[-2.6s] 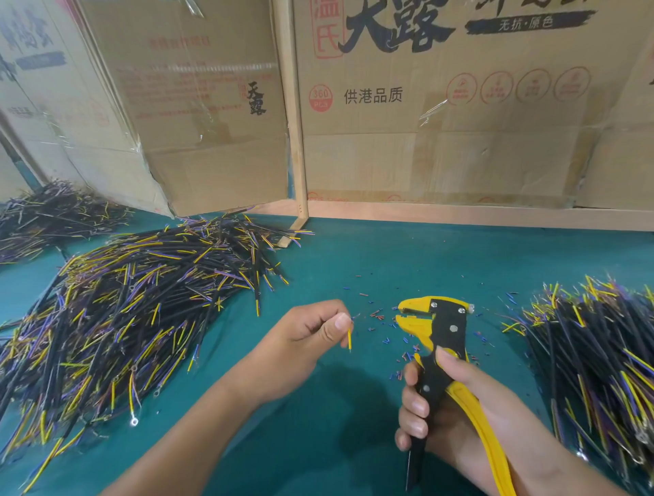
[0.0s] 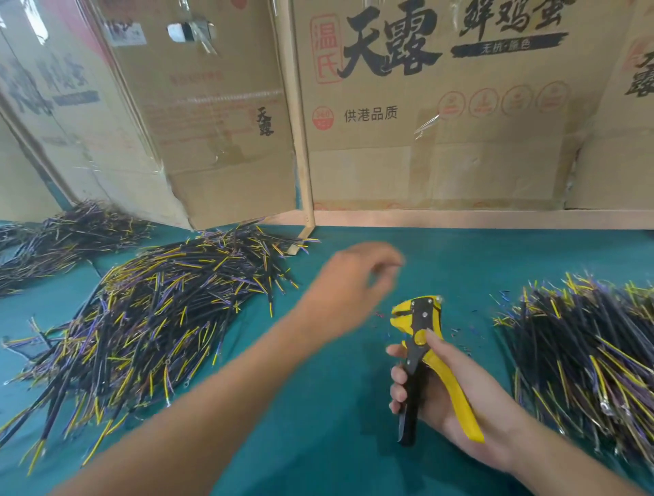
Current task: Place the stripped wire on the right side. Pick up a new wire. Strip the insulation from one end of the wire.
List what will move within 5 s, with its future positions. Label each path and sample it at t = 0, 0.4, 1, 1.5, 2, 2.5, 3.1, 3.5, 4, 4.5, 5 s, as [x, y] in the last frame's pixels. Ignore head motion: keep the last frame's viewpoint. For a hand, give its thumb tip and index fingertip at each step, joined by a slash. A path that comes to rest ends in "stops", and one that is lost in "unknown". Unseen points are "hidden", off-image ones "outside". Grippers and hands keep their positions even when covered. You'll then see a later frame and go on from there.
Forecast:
yellow and black wire stripper: [422, 348] [413, 339] [422, 326] [408, 328] [404, 331] [405, 331] [420, 327] [416, 328] stops
black cable with colored leads: hidden hidden [339, 330] [329, 317] [312, 317] [324, 346] [334, 365] [327, 344] [334, 287] [336, 289] [331, 295]
left hand: [388, 267]/[396, 267] [242, 301]/[231, 296] [341, 298]/[333, 302] [344, 293]/[330, 290] [320, 284]/[325, 276] [319, 347]/[328, 341] [334, 321]/[345, 310] [343, 294]/[351, 302] [336, 287]/[341, 281] [334, 292]/[338, 292] [338, 293]/[333, 299]
right hand: [417, 334]/[383, 355] [403, 333]/[372, 346] [414, 315]/[383, 320] [398, 316]/[370, 324] [397, 320]/[368, 328] [397, 320]/[370, 329] [416, 312]/[387, 318] [409, 314]/[381, 322] [406, 314]/[377, 323] stops

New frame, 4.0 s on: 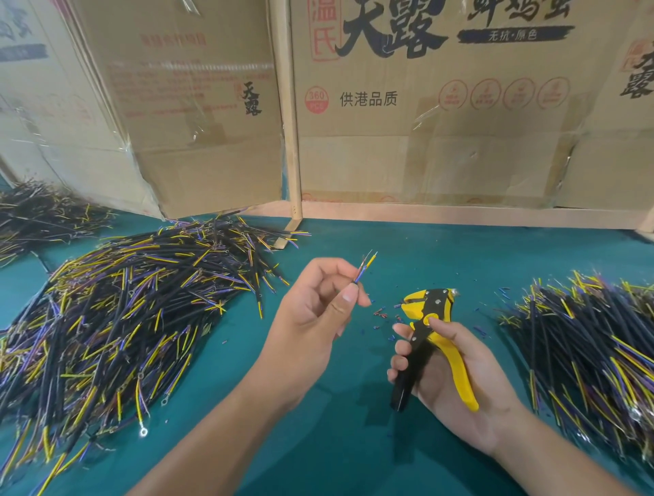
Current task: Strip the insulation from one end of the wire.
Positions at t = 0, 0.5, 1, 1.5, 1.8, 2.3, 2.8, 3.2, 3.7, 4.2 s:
yellow and black wire stripper: [429, 330] [429, 330] [429, 330] [428, 331] [428, 332] [427, 331] [428, 331] [416, 337] [415, 340] [413, 343]
black cable with colored leads: [349, 286] [351, 288] [351, 296] [353, 301] [353, 298] [353, 300] [345, 311] [345, 318] [348, 319] [354, 300]
left hand: [352, 286]/[358, 279] [349, 291]/[354, 292] [360, 294]/[353, 301] [347, 279]/[351, 306] [352, 279]/[353, 307] [352, 299]/[360, 300] [357, 314]/[363, 321] [367, 327]/[370, 325] [365, 326]/[365, 325] [350, 303]/[349, 329]
right hand: [422, 316]/[387, 325] [422, 318]/[385, 326] [422, 320]/[388, 328] [421, 320]/[387, 328] [419, 319]/[387, 329] [419, 320]/[387, 329] [420, 322]/[386, 328] [402, 340]/[373, 337] [399, 346]/[371, 342] [395, 362]/[367, 345]

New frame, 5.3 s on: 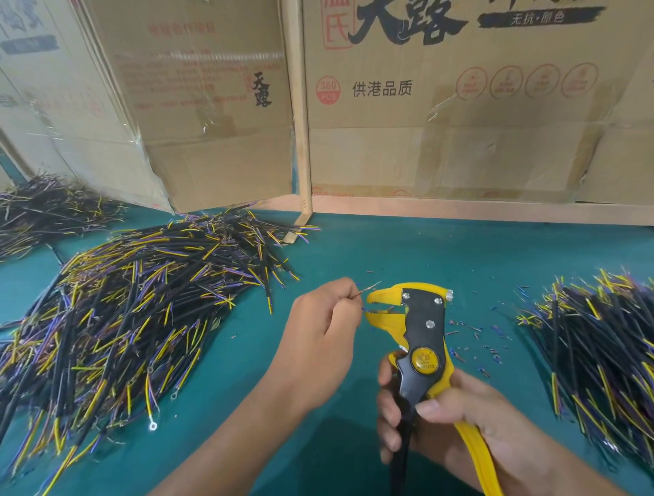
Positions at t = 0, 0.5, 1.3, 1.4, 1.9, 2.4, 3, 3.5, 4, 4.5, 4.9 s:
yellow and black wire stripper: [424, 368] [425, 370] [437, 372] [438, 374] [442, 363] [437, 375] [434, 381] [442, 382] [446, 382] [456, 384] [456, 374]
black cable with colored leads: [358, 298] [362, 299] [370, 305] [371, 308] [340, 297] [352, 310] [360, 314] [365, 317] [366, 318] [376, 315] [372, 319]
left hand: [349, 304]/[344, 322] [355, 299]/[349, 321] [373, 303]/[370, 319] [375, 307]/[370, 324] [371, 304]/[347, 312] [371, 328]/[368, 307] [376, 333]/[374, 306] [384, 338]/[382, 312] [391, 340]/[382, 315] [379, 313]/[374, 325] [373, 311]/[365, 324]
right hand: [408, 409]/[368, 381] [405, 391]/[372, 384] [407, 379]/[393, 393] [408, 380]/[394, 394] [411, 374]/[383, 379] [412, 410]/[394, 401] [401, 410]/[390, 408] [397, 378]/[409, 412] [400, 375]/[417, 415] [407, 373]/[430, 417] [415, 369]/[441, 412]

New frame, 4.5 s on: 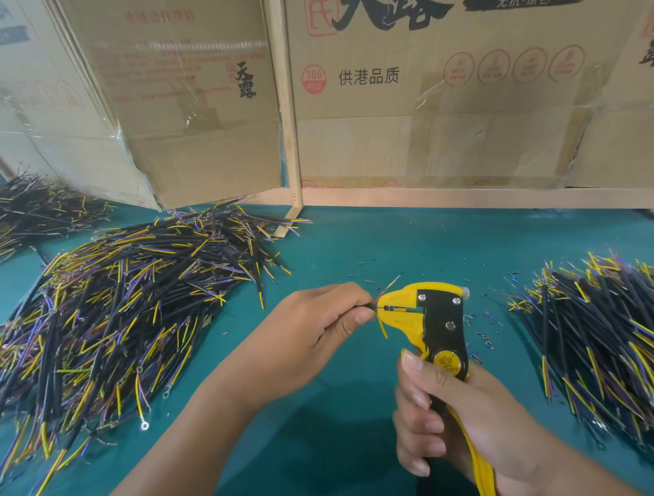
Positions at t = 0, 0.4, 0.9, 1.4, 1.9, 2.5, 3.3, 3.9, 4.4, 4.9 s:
yellow and black wire stripper: [447, 371] [447, 361] [445, 363] [439, 357] [485, 331] [435, 363] [433, 367] [430, 378] [435, 371] [437, 372]
black cable with colored leads: [366, 306] [362, 309] [358, 311] [348, 311] [304, 282] [311, 304] [324, 312] [329, 308] stops
left hand: [369, 303]/[365, 315] [362, 302]/[356, 315] [353, 302]/[344, 320] [346, 302]/[333, 319] [300, 277]/[289, 298] [338, 315]/[311, 315] [353, 316]/[318, 328] [340, 313]/[335, 327] [362, 317]/[355, 314] [357, 317]/[354, 311]
right hand: [397, 363]/[422, 405] [405, 358]/[433, 400] [400, 363]/[430, 401] [400, 359]/[426, 396] [438, 324]/[471, 359] [401, 368]/[400, 383] [403, 375]/[403, 387] [398, 390]/[399, 398] [401, 383]/[399, 388] [403, 385]/[404, 389]

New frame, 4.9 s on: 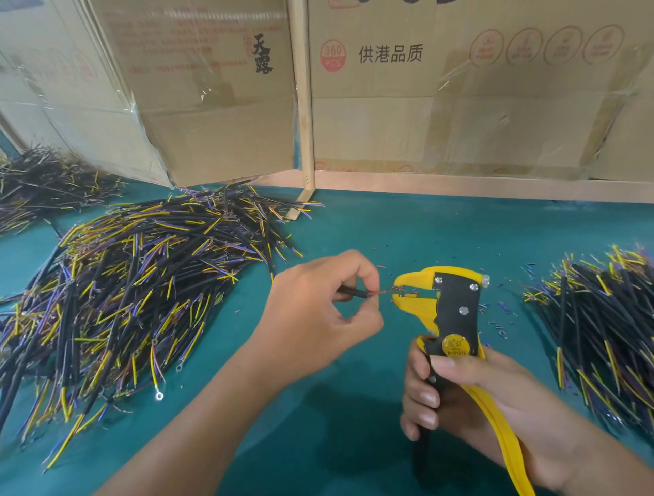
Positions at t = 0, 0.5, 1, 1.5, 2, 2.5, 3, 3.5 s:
yellow and black wire stripper: [456, 356] [459, 366] [461, 367] [467, 361] [471, 351] [470, 354] [474, 326] [466, 329]
black cable with colored leads: [350, 291] [357, 297] [361, 301] [357, 306] [358, 303] [350, 305] [319, 267] [330, 273]
left hand: [375, 298]/[372, 292] [378, 310]/[376, 284] [383, 316]/[379, 289] [380, 316]/[377, 292] [371, 304]/[362, 308] [352, 307]/[349, 315] [318, 260]/[313, 276] [331, 270]/[328, 283]
right hand: [422, 367]/[420, 372] [420, 368]/[427, 394] [425, 360]/[433, 400] [436, 349]/[453, 403] [436, 336]/[456, 392] [447, 349]/[461, 394] [452, 313]/[432, 339] [442, 320]/[423, 339]

